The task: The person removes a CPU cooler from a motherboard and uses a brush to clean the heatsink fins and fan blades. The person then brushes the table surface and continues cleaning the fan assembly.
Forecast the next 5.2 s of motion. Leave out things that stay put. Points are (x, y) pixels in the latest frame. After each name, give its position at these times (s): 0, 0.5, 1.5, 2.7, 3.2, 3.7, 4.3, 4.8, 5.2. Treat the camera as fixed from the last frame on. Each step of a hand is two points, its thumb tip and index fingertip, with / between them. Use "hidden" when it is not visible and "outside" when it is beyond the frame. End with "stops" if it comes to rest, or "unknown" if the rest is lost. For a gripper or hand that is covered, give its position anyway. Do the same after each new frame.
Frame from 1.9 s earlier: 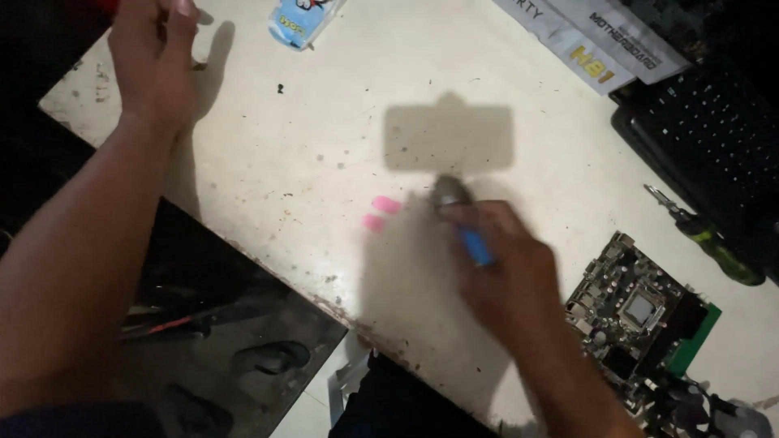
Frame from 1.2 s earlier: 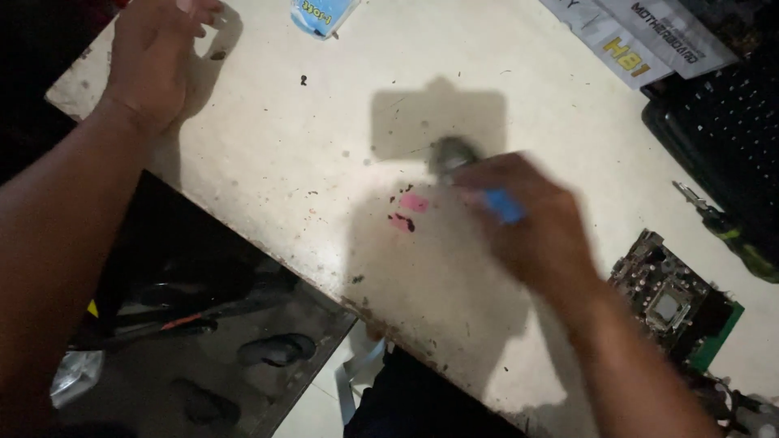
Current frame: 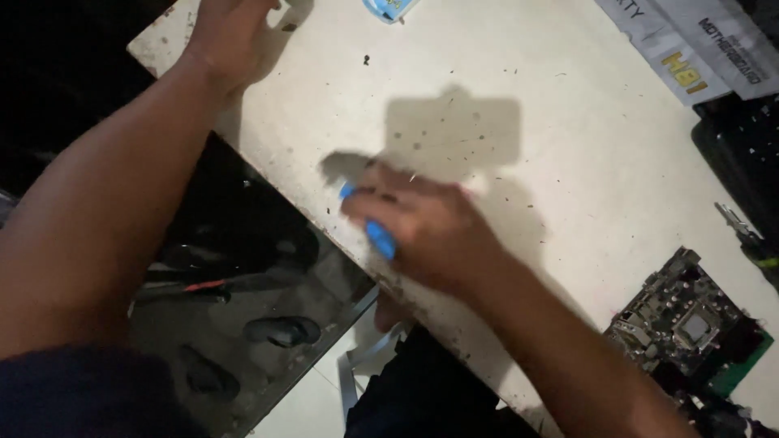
blue-handled paintbrush: (362, 207) (577, 181) (356, 233) (693, 206) (672, 224) (383, 187) (711, 319) outside outside
left hand: outside/(272, 6) outside/(271, 12) outside/(297, 2) outside outside outside (323, 10)/outside outside outside/(772, 286)
right hand: (369, 218)/(348, 201) (567, 185)/(561, 169) (368, 260)/(351, 235) (676, 200)/(678, 191) (642, 227)/(639, 208) (400, 160)/(373, 143) (708, 348)/(684, 313) outside outside

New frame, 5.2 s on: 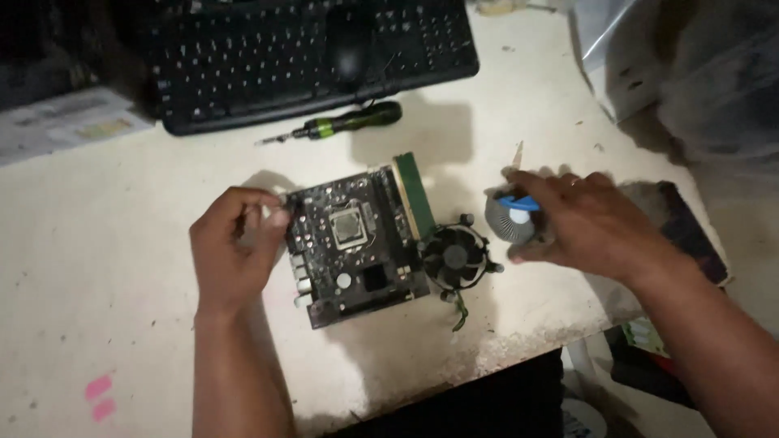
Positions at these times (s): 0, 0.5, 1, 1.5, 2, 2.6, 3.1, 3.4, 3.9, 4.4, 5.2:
blue-handled paintbrush: (523, 203) (493, 224) (513, 208) (529, 237) (478, 233) (433, 280) (445, 273) (486, 230) (397, 293) (446, 224) (535, 122)
black CPU cooler fan: (455, 257) (452, 258) (477, 247) (420, 276) (398, 240) (358, 246) (349, 251) (219, 242) (161, 230) (175, 226) (175, 215)
green RAM stick: (414, 195) (414, 195) (414, 195) (414, 195) (414, 195) (414, 195) (414, 195) (414, 195) (414, 195) (414, 195) (464, 110)
left hand: (280, 210)/(277, 209) (328, 233)/(315, 235) (346, 266)/(349, 239) (350, 302)/(322, 263) (355, 296)/(313, 221) (330, 332)/(266, 202) (328, 330)/(306, 182) (182, 311)/(195, 194) (80, 290)/(119, 174) (108, 278)/(157, 170) (115, 266)/(156, 165)
right hand: (513, 267)/(508, 175) (468, 242)/(486, 229) (499, 240)/(510, 239) (470, 259)/(478, 255) (445, 217)/(433, 225) (406, 242)/(424, 255) (408, 248)/(442, 284) (457, 229)/(450, 224) (369, 314)/(359, 261) (423, 224)/(428, 202) (465, 116)/(482, 103)

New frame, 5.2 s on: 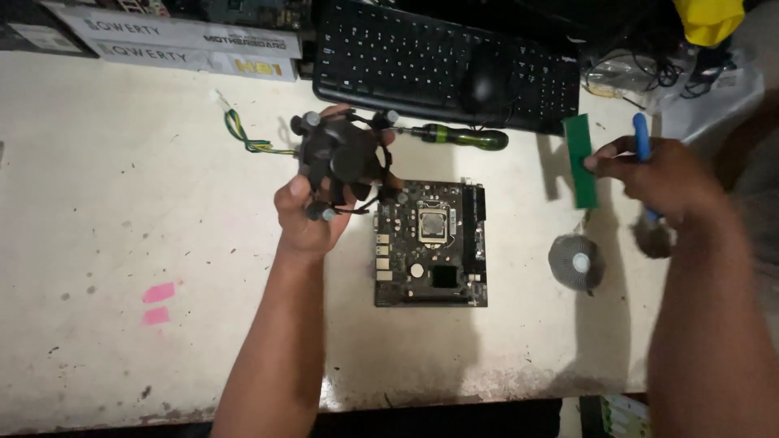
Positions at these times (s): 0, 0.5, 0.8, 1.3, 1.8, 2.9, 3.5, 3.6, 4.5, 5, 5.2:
blue-handled paintbrush: (648, 189) (604, 166) (512, 225) (412, 278) (425, 271) (311, 256) (330, 249) (329, 251) (310, 244) (302, 260) (325, 239)
black CPU cooler fan: (346, 162) (349, 165) (324, 158) (299, 162) (342, 183) (253, 218) (261, 208) (253, 216) (244, 217) (233, 219) (243, 225)
green RAM stick: (581, 162) (570, 175) (566, 180) stops
black motherboard: (431, 243) (431, 243) (431, 243) (425, 243) (445, 244) (465, 248) stops
left hand: (307, 183)/(346, 116) (298, 179)/(347, 113) (278, 175)/(328, 107) (243, 178)/(305, 100) (288, 190)/(367, 126) (225, 218)/(261, 190) (226, 207)/(272, 177) (225, 209)/(270, 204) (225, 231)/(240, 164) (205, 233)/(233, 164) (237, 246)/(226, 173)
right hand: (590, 166)/(598, 161) (589, 173)/(591, 166) (486, 228)/(502, 195) (394, 290)/(382, 230) (407, 283)/(400, 243) (281, 251)/(261, 226) (297, 250)/(284, 234) (297, 245)/(281, 224) (282, 231)/(274, 219) (262, 268)/(248, 249) (279, 234)/(273, 219)

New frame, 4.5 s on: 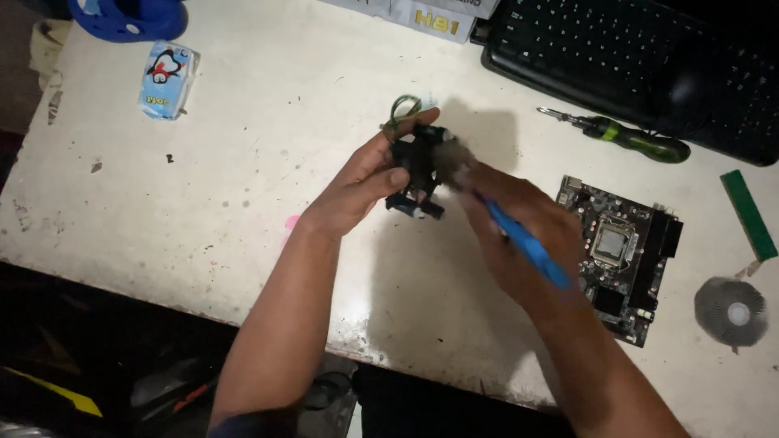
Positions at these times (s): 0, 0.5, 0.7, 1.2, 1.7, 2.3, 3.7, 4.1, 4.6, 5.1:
blue-handled paintbrush: (497, 214) (494, 229) (518, 214) (496, 232) (532, 237) (487, 243) (521, 220) (474, 260) (467, 269) (530, 204)
black CPU cooler fan: (420, 170) (415, 170) (421, 178) (413, 180) (407, 176) (405, 172) (398, 185) (398, 178) (411, 175) (402, 171)
left hand: (405, 180)/(427, 116) (396, 177)/(423, 114) (410, 197)/(419, 122) (392, 231)/(409, 126) (388, 194)/(407, 120) (384, 189)/(402, 120) (381, 224)/(387, 146) (380, 209)/(390, 135) (388, 186)/(406, 130) (387, 185)/(396, 124)
right hand: (470, 194)/(464, 180) (450, 226)/(439, 204) (472, 196)/(463, 179) (471, 212)/(458, 202) (502, 215)/(497, 193) (445, 234)/(430, 217) (489, 198)/(475, 194) (440, 269)/(431, 229) (429, 287)/(410, 261) (498, 187)/(500, 170)

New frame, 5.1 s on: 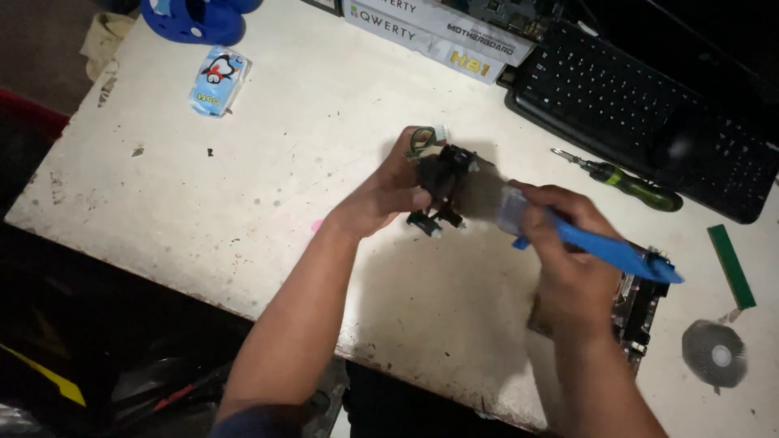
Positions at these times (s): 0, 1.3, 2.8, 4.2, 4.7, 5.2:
blue-handled paintbrush: (554, 227) (513, 240) (576, 244) (568, 239) (265, 407) (407, 351)
black CPU cooler fan: (441, 186) (443, 179) (437, 190) (410, 165) (380, 164) (332, 162)
left hand: (427, 196)/(439, 144) (430, 190)/(437, 139) (423, 240)/(429, 150) (407, 209)/(392, 99) unknown
right hand: (527, 209)/(529, 195) (480, 213)/(479, 204) (551, 225)/(594, 205) (535, 223)/(526, 199) (256, 389)/(240, 372) (376, 340)/(386, 309)

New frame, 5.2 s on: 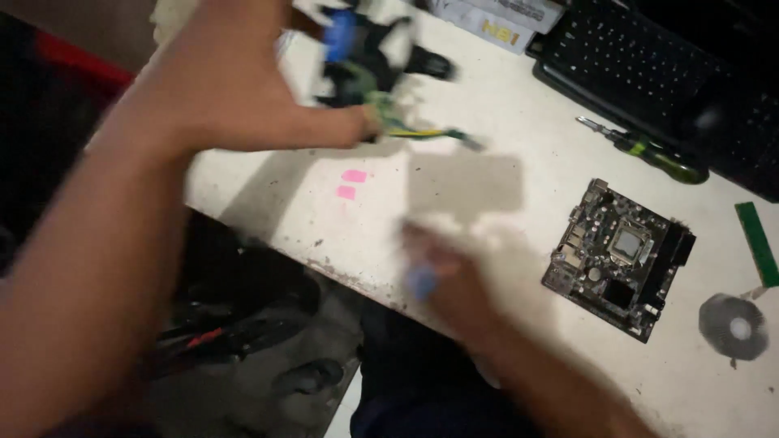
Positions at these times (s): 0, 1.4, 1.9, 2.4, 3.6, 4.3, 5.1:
blue-handled paintbrush: (421, 280) (588, 213) (612, 244) (681, 354) outside outside outside
black CPU cooler fan: (371, 58) (430, 176) (505, 206) (496, 263) (671, 376) (621, 318) (686, 296)
left hand: (363, 119)/(355, 15) (424, 216)/(460, 136) (486, 239)/(530, 180) (468, 246)/(514, 241) (660, 391)/(668, 331) (622, 318)/(600, 279) (689, 320)/(677, 281)
right hand: (394, 264)/(405, 244) (562, 186)/(540, 173) (590, 228)/(573, 217) (659, 340)/(686, 327) outside (760, 433)/(765, 408) outside

